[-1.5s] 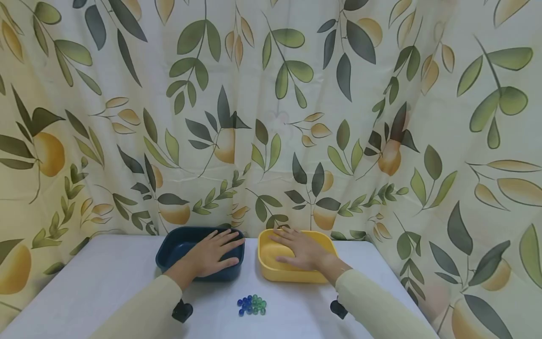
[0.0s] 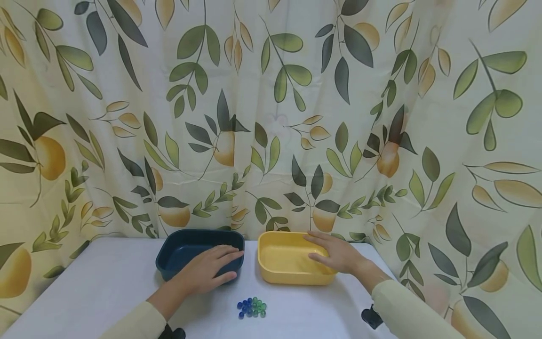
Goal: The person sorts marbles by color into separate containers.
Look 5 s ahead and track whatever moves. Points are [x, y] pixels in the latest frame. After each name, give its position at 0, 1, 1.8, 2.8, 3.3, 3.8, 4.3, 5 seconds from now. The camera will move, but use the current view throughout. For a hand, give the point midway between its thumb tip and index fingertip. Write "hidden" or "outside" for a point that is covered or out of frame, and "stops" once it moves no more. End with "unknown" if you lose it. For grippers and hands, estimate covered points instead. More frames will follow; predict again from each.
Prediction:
left hand: [251, 262] [250, 272] [250, 275] [248, 283] [249, 288] [251, 295] [251, 298] [252, 303]
right hand: [315, 245] [335, 247] [343, 252] [345, 257] stops

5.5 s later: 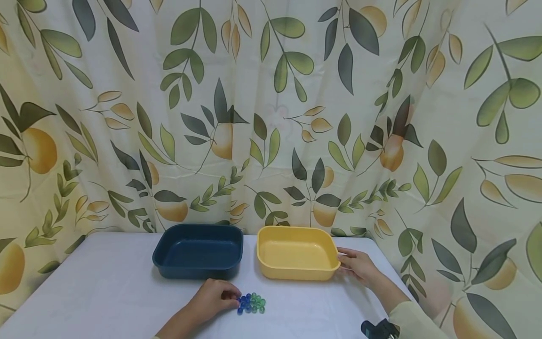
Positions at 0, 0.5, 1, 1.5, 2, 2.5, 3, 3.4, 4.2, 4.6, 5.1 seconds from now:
blue glass marble: [239, 300] [239, 300] [239, 300] [239, 299] [239, 298] [239, 295] [236, 290] [238, 288] [245, 281] [253, 280] [262, 271]
left hand: [251, 301] [250, 301] [250, 302] [250, 301] [250, 299] [249, 297] [246, 292] [247, 291] [254, 283] [263, 282] [271, 273]

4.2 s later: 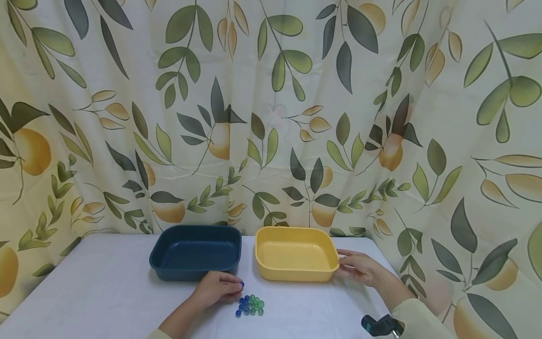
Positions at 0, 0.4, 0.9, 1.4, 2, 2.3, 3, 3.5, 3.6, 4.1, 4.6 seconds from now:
blue glass marble: [242, 284] [251, 284] [260, 276] [262, 268] [267, 261] [271, 261] [270, 256] [284, 254] stops
left hand: [252, 285] [261, 283] [269, 274] [273, 267] [275, 260] [276, 260] [275, 255] [275, 255] [275, 256] [271, 267] [254, 283]

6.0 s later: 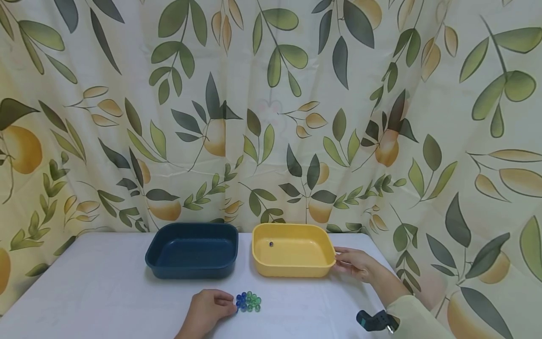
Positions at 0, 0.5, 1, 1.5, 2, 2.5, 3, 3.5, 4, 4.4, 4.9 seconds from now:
blue glass marble: [235, 310] [235, 308] [235, 308] [235, 307] [235, 306] [235, 306] [235, 305] [235, 302] [242, 292] [251, 274] [258, 260]
left hand: [245, 304] [246, 306] [247, 308] [246, 307] [246, 307] [247, 306] [246, 306] [244, 302] [252, 293] [263, 275] [270, 259]

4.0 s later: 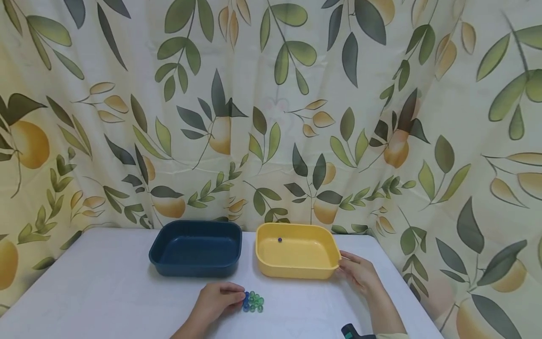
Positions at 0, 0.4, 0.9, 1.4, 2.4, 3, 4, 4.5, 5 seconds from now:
blue glass marble: [246, 294] [255, 276] [263, 262] [265, 252] [269, 241] stops
left hand: [255, 294] [266, 275] [273, 260] [275, 250] [276, 240] [275, 240] [262, 262] [248, 281] [244, 291]

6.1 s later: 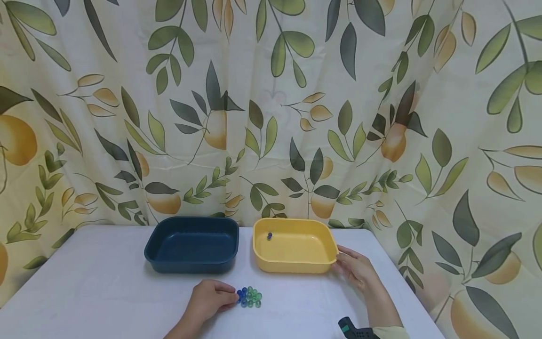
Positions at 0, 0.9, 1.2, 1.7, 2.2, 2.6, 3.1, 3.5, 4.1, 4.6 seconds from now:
blue glass marble: [239, 299] [239, 299] [239, 299] [239, 295] [236, 292] [235, 290] [241, 282] [248, 274] [263, 252] [268, 246]
left hand: [246, 294] [249, 297] [249, 297] [248, 297] [245, 291] [244, 287] [250, 281] [259, 272] [272, 250] [277, 244]

